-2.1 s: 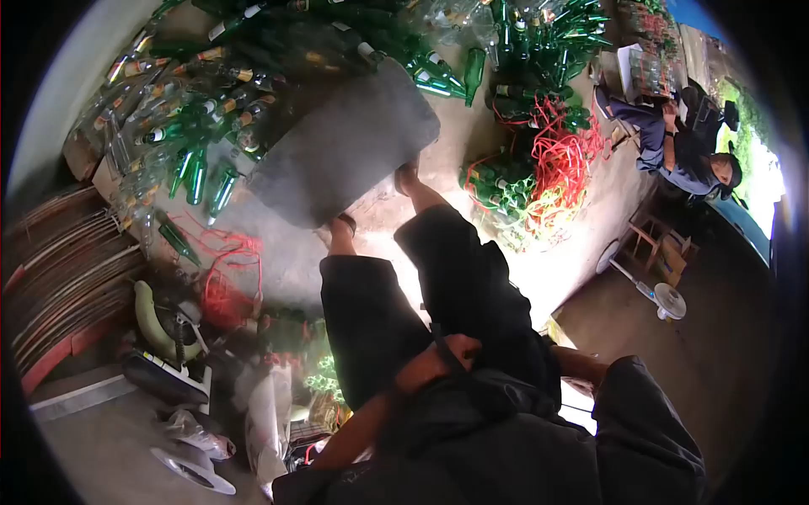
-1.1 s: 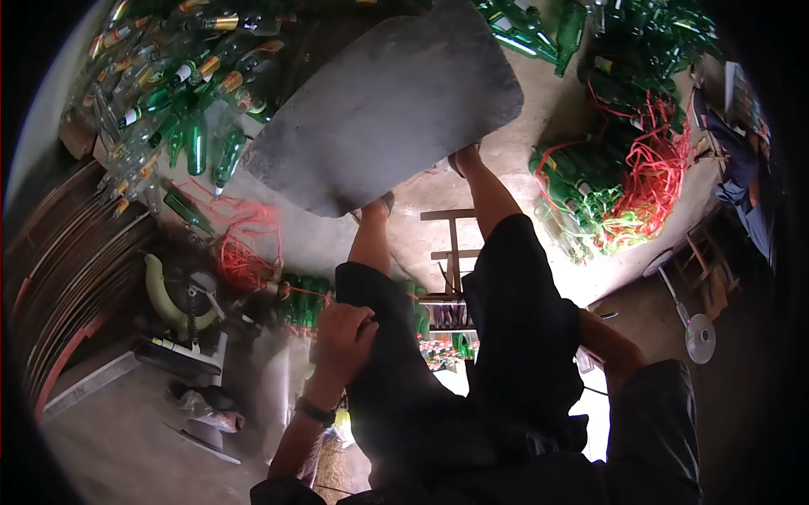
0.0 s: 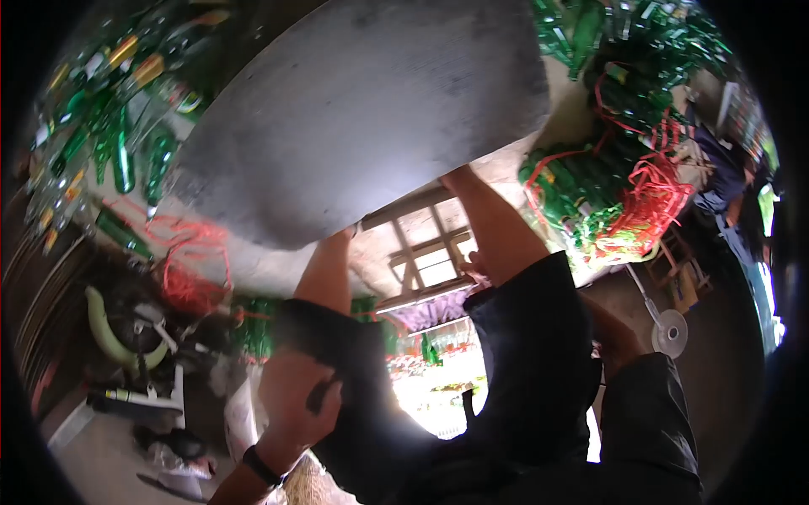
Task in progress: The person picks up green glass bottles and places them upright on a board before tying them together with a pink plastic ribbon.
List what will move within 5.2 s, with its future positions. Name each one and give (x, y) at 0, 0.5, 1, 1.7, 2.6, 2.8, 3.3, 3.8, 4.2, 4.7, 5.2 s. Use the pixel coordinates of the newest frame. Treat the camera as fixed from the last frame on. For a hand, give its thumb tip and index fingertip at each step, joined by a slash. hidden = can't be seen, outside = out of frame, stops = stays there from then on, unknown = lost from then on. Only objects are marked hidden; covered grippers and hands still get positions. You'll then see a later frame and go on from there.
left hand: (329, 385)/(327, 378) (302, 373)/(297, 358) (290, 367)/(276, 341) (313, 376)/(296, 377) (261, 403)/(245, 385) (313, 401)/(295, 402) (309, 397)/(312, 401) (362, 412)/(358, 415) (398, 390)/(391, 392) (401, 412)/(400, 410) (499, 482)/(482, 472)
right hand: (423, 126)/(419, 121) (606, 214)/(600, 189) (563, 275)/(571, 224) (563, 312)/(579, 289) (581, 330)/(609, 323) (571, 331)/(585, 332) (566, 353)/(576, 349) (548, 360)/(557, 355) (517, 357)/(526, 350) (562, 365)/(565, 360) (672, 295)/(661, 293)

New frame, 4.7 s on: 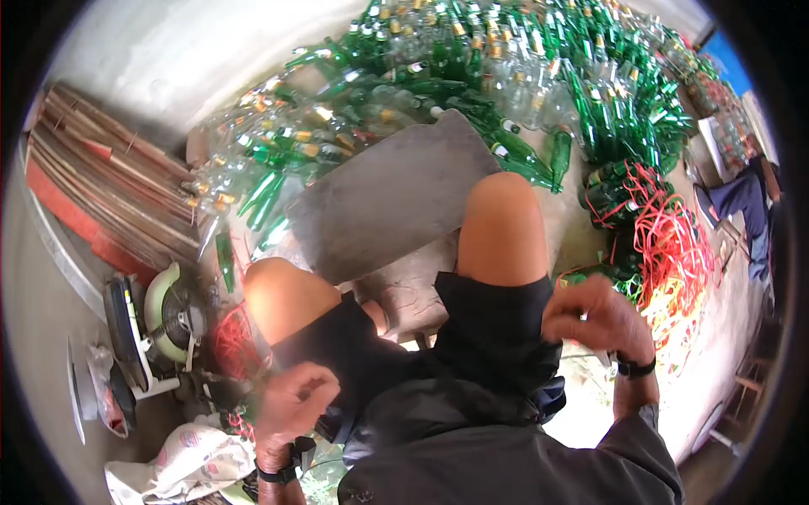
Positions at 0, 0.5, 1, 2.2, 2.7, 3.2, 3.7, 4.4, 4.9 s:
green glass bottle: (560, 158) (560, 158) (560, 158) (560, 158) (561, 151) (568, 150) (490, 123) (360, 162) (338, 171)
left hand: (331, 387)/(331, 382) (367, 309)/(357, 312) (345, 177)/(351, 186) (366, 168)/(368, 175) (372, 169)/(374, 175) (366, 160)/(369, 167) (313, 140)/(317, 143) (263, 147)/(271, 151) (266, 146)/(273, 146)
right hand: (547, 330)/(551, 327) (629, 192)/(625, 207) (562, 198)/(563, 203) (550, 184)/(551, 193) (559, 171)/(557, 180) (585, 171)/(578, 179) (545, 135)/(545, 155) (352, 137)/(372, 127) (319, 146)/(335, 137)

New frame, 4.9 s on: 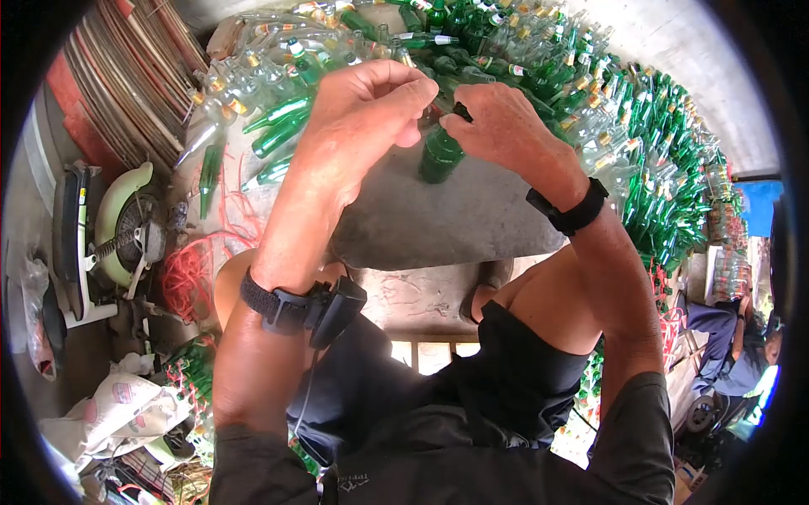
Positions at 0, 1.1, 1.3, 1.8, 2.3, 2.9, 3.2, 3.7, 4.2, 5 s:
green glass bottle: (442, 150) (453, 140) (460, 144) (456, 140) (459, 139) (458, 138) (455, 139) (450, 143) (440, 139) (440, 142)
green glass bottle: (572, 222) (572, 222) (572, 222) (572, 222) (563, 221) (552, 232) (559, 237) (570, 236) (613, 227) (491, 138)
left hand: (435, 83)/(432, 88) (444, 118)/(443, 91) (452, 121)/(443, 89) (438, 119)/(425, 89) (436, 121)/(424, 95) (441, 126)/(434, 100) (445, 127)/(433, 101) (450, 128)/(435, 99) (435, 129)/(425, 96) (437, 129)/(425, 90)
right hand: (457, 117)/(475, 116) (479, 118)/(489, 109) (583, 121)/(578, 126) (584, 251)/(585, 245) (576, 254)/(583, 242) (559, 269)/(567, 261) (564, 272)/(573, 266) (581, 252)/(588, 257) (641, 225)/(648, 230) (515, 105)/(534, 106)

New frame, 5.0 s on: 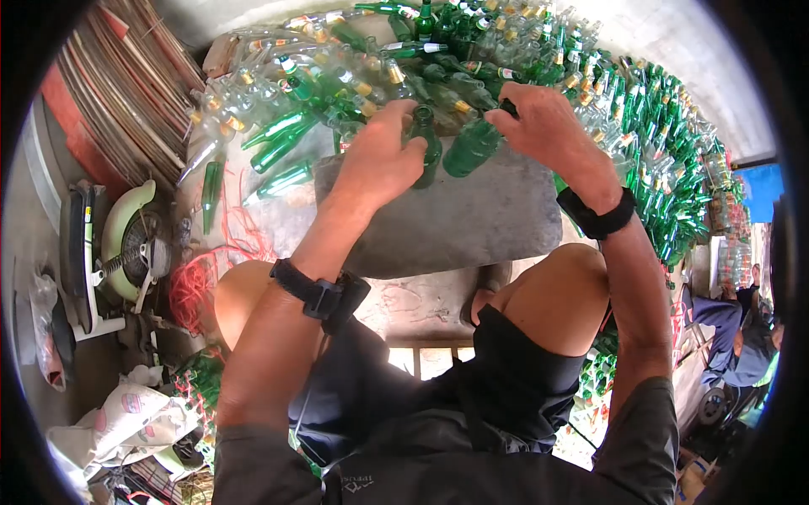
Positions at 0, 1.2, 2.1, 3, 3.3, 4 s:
green glass bottle: hidden hidden (567, 198) (557, 203) (553, 206) (564, 227)
left hand: (419, 140)/(406, 103) (424, 143)/(408, 102) (407, 144)/(394, 104) (400, 140)/(377, 107) (402, 141)/(375, 107) (389, 146)/(375, 103)
right hand: (494, 110)/(515, 110) (465, 114)/(484, 110) (583, 239)/(585, 236) (567, 244)/(574, 237) (558, 249)/(565, 246) (570, 270)/(575, 268)

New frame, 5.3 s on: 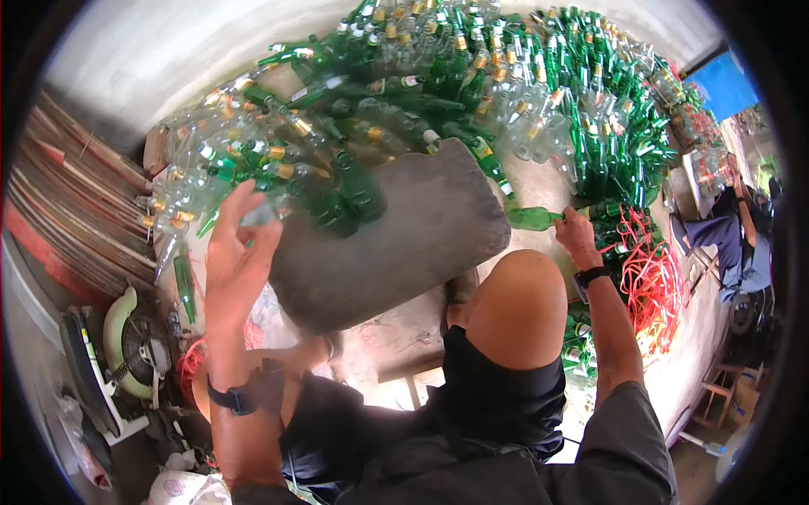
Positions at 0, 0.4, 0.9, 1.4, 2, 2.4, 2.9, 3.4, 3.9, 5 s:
green glass bottle: (533, 218) (542, 202) (415, 177) (385, 182) (387, 181) (392, 158) stops
green glass bottle: hidden hidden hidden hidden hidden hidden (469, 134) (454, 129) (460, 128) (491, 151)
right hand: (554, 219)/(565, 220) (571, 184)/(584, 185) (446, 143)/(461, 133) (398, 149)/(414, 134) (388, 147)/(417, 133) (443, 132)/(446, 132) (484, 146)/(490, 154) (464, 135)/(471, 147) (473, 130)/(476, 143) (550, 133)/(552, 149)

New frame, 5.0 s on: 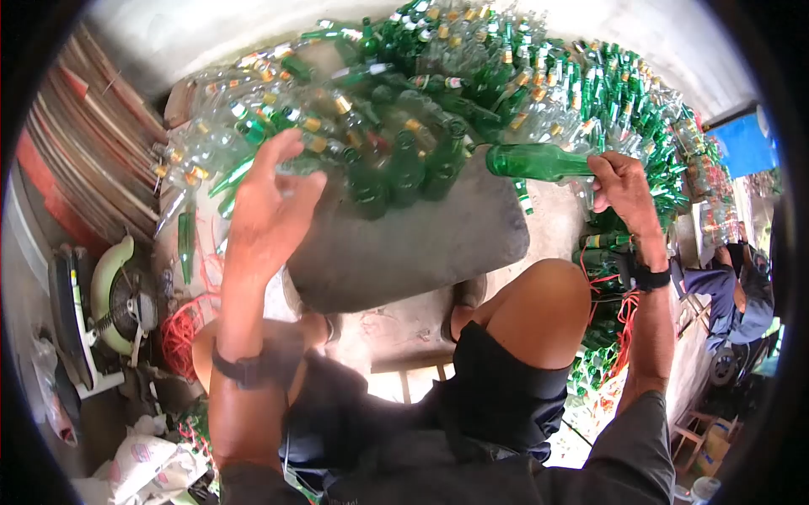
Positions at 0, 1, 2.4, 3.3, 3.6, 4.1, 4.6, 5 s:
green glass bottle: (538, 163) (325, 243) (370, 234) (379, 224) (383, 224) (390, 215) stops
left hand: (316, 178)/(293, 133) (272, 181)/(246, 141) (292, 177)/(269, 135) (293, 178)/(272, 135) (294, 184)/(272, 139) (305, 181)/(285, 141) (319, 175)/(302, 136) (301, 174)/(290, 137)
right hand: (592, 158)/(589, 173) (339, 223)/(362, 214) (374, 210)/(386, 202) (382, 206)/(389, 196) (383, 211)/(391, 197) (504, 119)/(512, 123) (526, 157)/(530, 162) (507, 136)/(512, 132)

